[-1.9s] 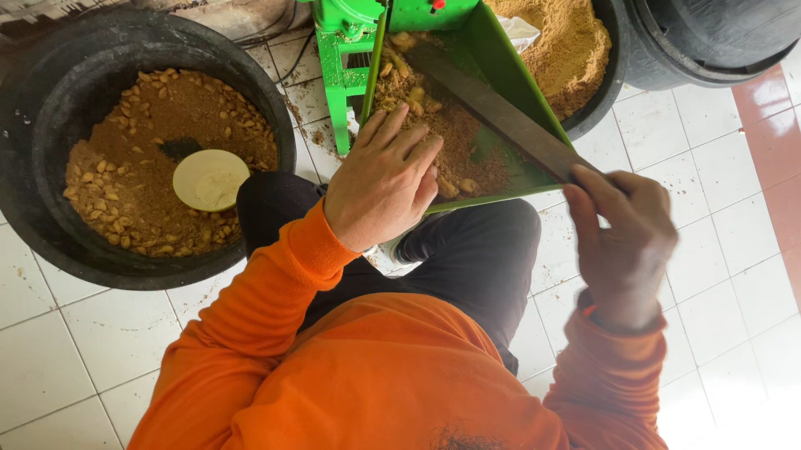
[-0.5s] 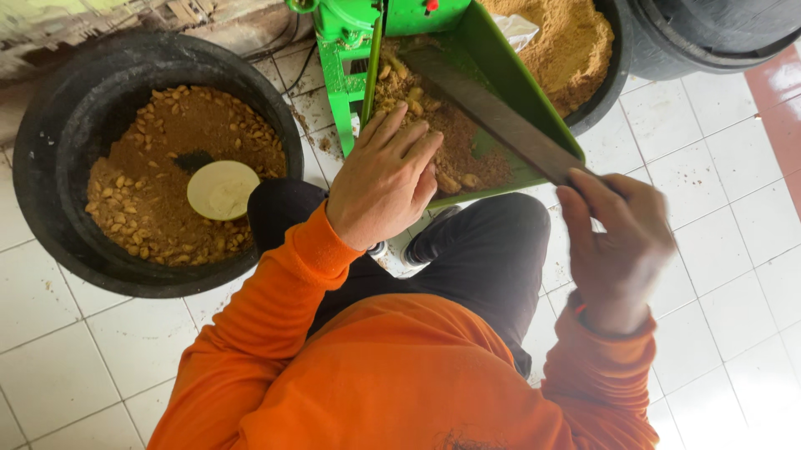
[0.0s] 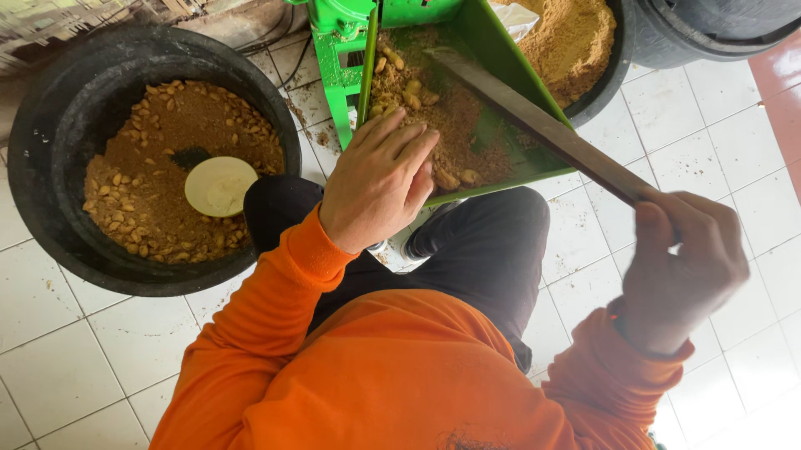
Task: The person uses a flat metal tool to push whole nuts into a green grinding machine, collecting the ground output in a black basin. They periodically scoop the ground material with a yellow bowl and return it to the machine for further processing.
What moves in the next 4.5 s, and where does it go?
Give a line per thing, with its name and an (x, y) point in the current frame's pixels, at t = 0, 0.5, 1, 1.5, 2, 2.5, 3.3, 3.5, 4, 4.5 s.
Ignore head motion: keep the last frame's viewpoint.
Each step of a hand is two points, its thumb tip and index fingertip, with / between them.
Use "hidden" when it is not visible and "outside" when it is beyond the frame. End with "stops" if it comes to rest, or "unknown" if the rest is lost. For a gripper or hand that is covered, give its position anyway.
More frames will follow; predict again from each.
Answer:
flat metal tool: (551, 131) (506, 124) (490, 97) (473, 66) stops
left hand: (425, 166)/(432, 129) (431, 174)/(443, 138) (462, 187)/(460, 150) (471, 192)/(460, 157) (482, 174)/(478, 139) (487, 169)/(480, 140) (478, 164)/(469, 135) (478, 164)/(469, 134) (475, 168)/(464, 133) (466, 175)/(457, 144)
right hand: (646, 211)/(654, 209) (668, 202)/(632, 206) (635, 170)/(609, 166) (579, 185)/(589, 150) (437, 176)/(453, 134) (469, 151)/(462, 140) (483, 143)/(471, 137) (476, 146)/(466, 138) (481, 146)/(469, 142) (468, 146)/(467, 146)

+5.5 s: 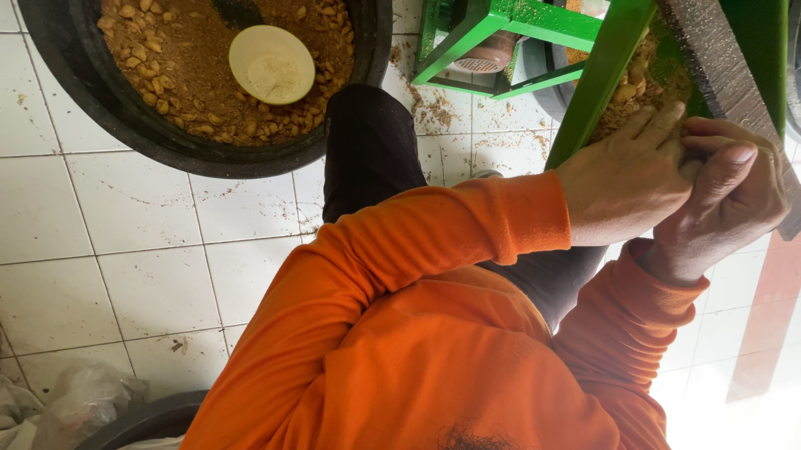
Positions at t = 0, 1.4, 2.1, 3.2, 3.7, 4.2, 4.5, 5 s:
flat metal tool: (723, 81) (723, 81) (723, 81) (723, 81) (755, 208) (751, 227) (752, 220) (749, 208)
left hand: (665, 186)/(678, 148) (649, 196)/(673, 157) (633, 200)/(659, 170) (652, 149)/(678, 121) (652, 148)/(684, 116) (648, 141)/(674, 116) (653, 141)/(677, 115) (650, 141)/(670, 115)
right hand: (738, 160)/(687, 157) (724, 160)/(705, 168) (701, 156)/(701, 166) (734, 199)/outside (779, 303)/outside (767, 320)/outside (771, 306)/outside (773, 292)/outside

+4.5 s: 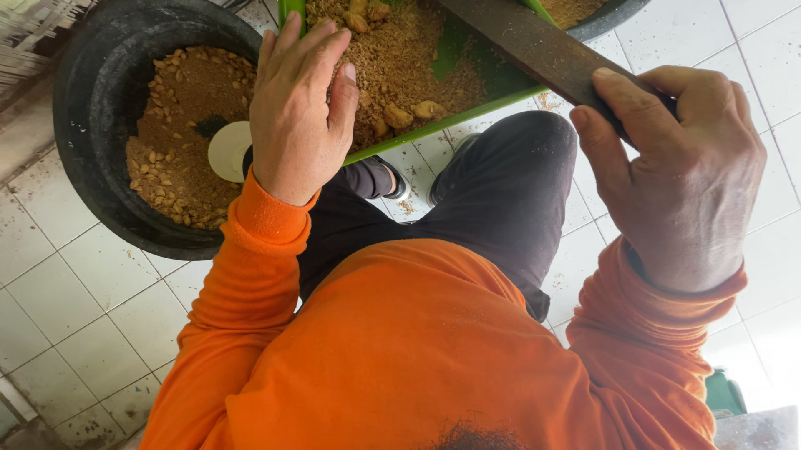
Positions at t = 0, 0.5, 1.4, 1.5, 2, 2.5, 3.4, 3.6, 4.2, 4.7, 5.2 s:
flat metal tool: (541, 50) (517, 44) (447, 3) outside (517, 41) (531, 62) outside outside (450, 4) (459, 28) (577, 68)
left hand: (347, 71)/(343, 35) (347, 72)/(342, 38) (341, 72)/(338, 37) (341, 72)/(338, 37) outside (328, 4)/outside (353, 19)/outside (350, 22)/outside (351, 27)/outside stops
right hand: (598, 137)/(615, 91) (570, 124)/(589, 94) (457, 58)/(470, 20) (451, 51)/(463, 12) (580, 131)/(596, 97) (558, 128)/(583, 91) (505, 77)/(518, 43) (474, 69)/(484, 33) (484, 83)/(500, 52) (517, 107)/(535, 80) (656, 189)/(680, 149)

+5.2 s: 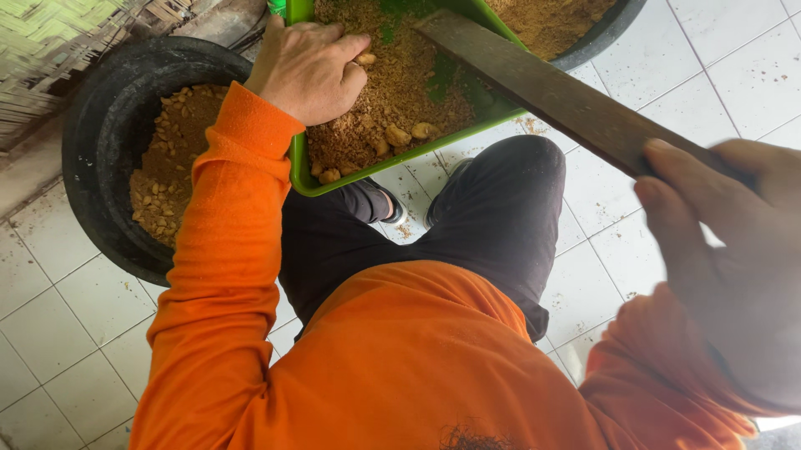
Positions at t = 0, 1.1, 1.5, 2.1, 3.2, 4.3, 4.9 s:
flat metal tool: (557, 98) (524, 71) (533, 91) (509, 73) (476, 59) (353, 74) (353, 74)
left hand: (351, 66)/(358, 40) (354, 67)/(358, 47) (354, 65)/(357, 47) (353, 71)/(355, 57) (285, 4)/(285, 2) (275, 190)/(245, 171) (306, 190)/(280, 173)
right hand: (637, 200)/(653, 163) (615, 142)/(633, 109) (645, 172)/(658, 143) (641, 103)/(637, 91) (600, 128)/(608, 99) outside outside

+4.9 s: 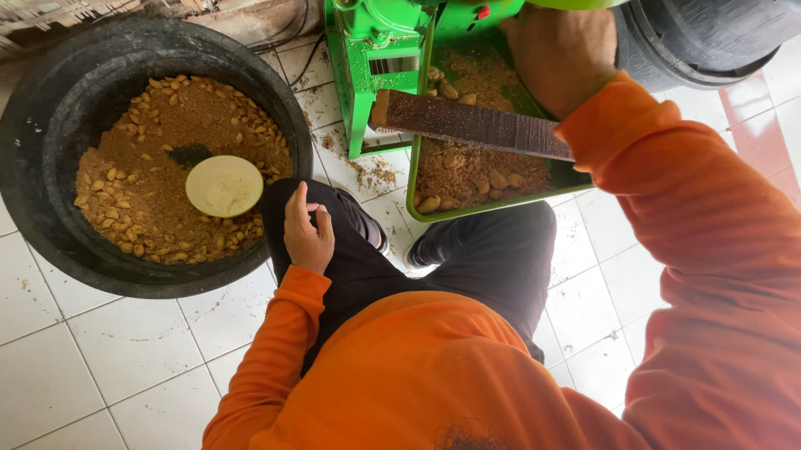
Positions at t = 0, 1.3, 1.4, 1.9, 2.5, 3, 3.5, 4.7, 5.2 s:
left hand: (322, 206)/(302, 183) (364, 234)/(364, 207) (367, 232)/(367, 206) (356, 220)/(355, 196) (269, 254)/(241, 214) (261, 309)/(229, 306) (237, 372)/(199, 355) (28, 339)/outside (115, 215)/(79, 212)
right hand: (502, 21)/(523, 17) (455, 24)/(464, 24) (473, 22)/(479, 25) (523, 38)/(526, 76) (194, 236)/(197, 221) (304, 218)/(298, 181) (277, 217)/(282, 188) (248, 206)/(259, 178) (231, 197)/(251, 200)

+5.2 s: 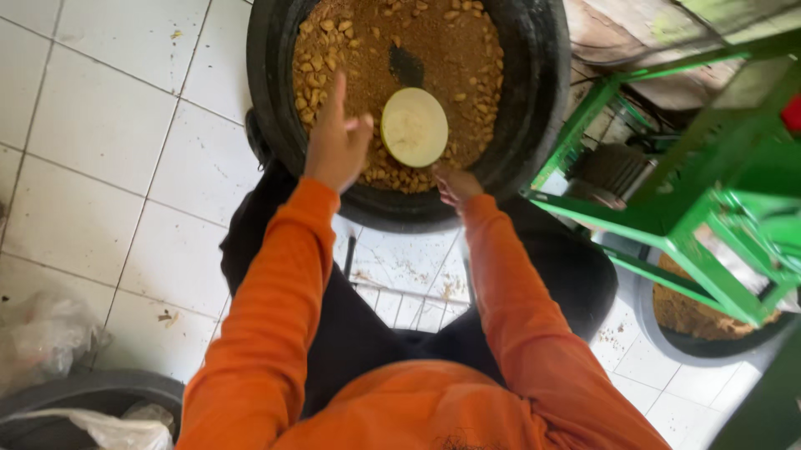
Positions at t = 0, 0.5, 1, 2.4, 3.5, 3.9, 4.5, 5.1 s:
yellow plastic bowl: (414, 126) (434, 91) (502, 13) (446, 9) (464, 16) (450, 96) (432, 87) (452, 73)
left hand: (368, 115)/(334, 70) (407, 128)/(391, 92) (418, 130)/(402, 91) (401, 119)/(401, 79) (403, 124)/(401, 84) (406, 130)/(402, 89) (389, 100)/(379, 55) (402, 95)/(350, 48)
right hand: (429, 159)/(432, 169) (440, 109)/(451, 104) (479, 29)/outside (432, 28)/outside (481, 27)/(424, 8) (455, 130)/(463, 81) (459, 107)/(477, 39) (485, 93)/(484, 81)

